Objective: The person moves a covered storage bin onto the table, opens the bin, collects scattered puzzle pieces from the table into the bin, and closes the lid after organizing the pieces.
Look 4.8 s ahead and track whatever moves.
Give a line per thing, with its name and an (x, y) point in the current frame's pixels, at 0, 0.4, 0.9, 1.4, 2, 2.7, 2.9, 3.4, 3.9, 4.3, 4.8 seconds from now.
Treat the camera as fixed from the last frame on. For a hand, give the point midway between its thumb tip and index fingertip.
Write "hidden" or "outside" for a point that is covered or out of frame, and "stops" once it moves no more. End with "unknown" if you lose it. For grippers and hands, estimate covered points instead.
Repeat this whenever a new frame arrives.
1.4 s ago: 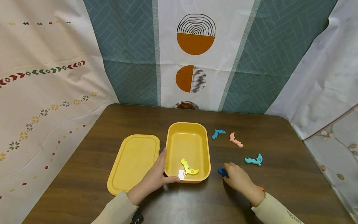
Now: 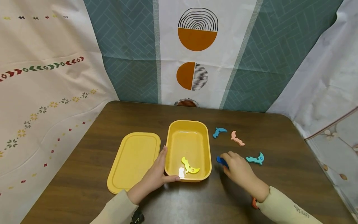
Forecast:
dark blue puzzle piece: (222, 162) (219, 157) (211, 154) (203, 154) (195, 156) (193, 159) (193, 160) stops
right hand: (221, 163) (217, 158) (210, 155) (205, 154) (195, 155) (192, 160) (192, 160) (191, 161) (189, 162) (189, 163) (189, 159)

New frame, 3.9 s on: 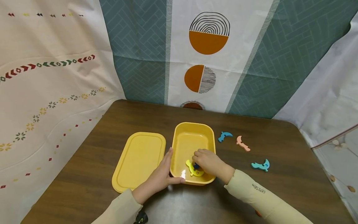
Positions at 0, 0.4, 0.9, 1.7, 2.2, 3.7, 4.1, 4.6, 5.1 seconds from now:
right hand: (195, 164) (194, 165) (195, 162) (198, 155) (204, 152) (234, 153) (241, 157) (250, 163) (255, 165)

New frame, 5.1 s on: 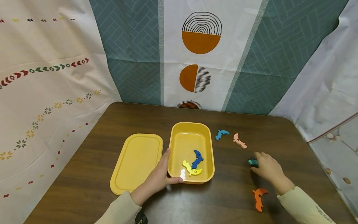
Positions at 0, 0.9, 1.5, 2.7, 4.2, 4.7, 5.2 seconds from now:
turquoise puzzle piece: (254, 162) (256, 163) (257, 163) (256, 163) (234, 154) (226, 150) (217, 151)
right hand: (252, 162) (255, 163) (254, 163) (256, 165) (234, 155) (226, 150) (216, 151)

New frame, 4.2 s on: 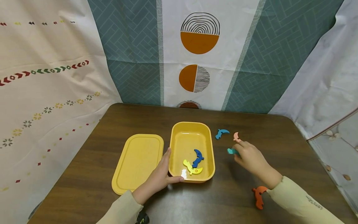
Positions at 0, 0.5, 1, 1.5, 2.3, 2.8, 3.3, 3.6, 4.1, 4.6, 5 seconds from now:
turquoise puzzle piece: (233, 151) (225, 147) (216, 149) (205, 150) (190, 151) (185, 152) (183, 155) (182, 155) (181, 156) (181, 157) (184, 157)
right hand: (234, 153) (226, 149) (215, 149) (205, 151) (189, 153) (183, 153) (181, 157) (181, 157) (180, 158) (180, 153) (181, 148)

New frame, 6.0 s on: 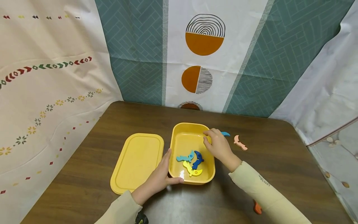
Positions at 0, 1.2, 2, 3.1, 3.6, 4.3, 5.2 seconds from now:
pink puzzle piece: (239, 143) (239, 143) (237, 142) (236, 143) (231, 143) (220, 136) (206, 132)
right hand: (202, 136) (233, 136) (239, 145) (238, 147) (235, 147) (223, 141) (207, 137)

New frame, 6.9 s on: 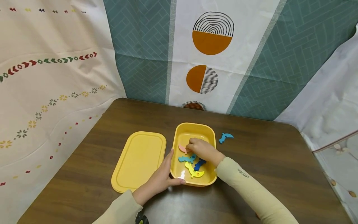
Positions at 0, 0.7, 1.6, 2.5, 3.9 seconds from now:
right hand: (186, 152) (186, 150) (206, 130) (225, 134) (226, 139)

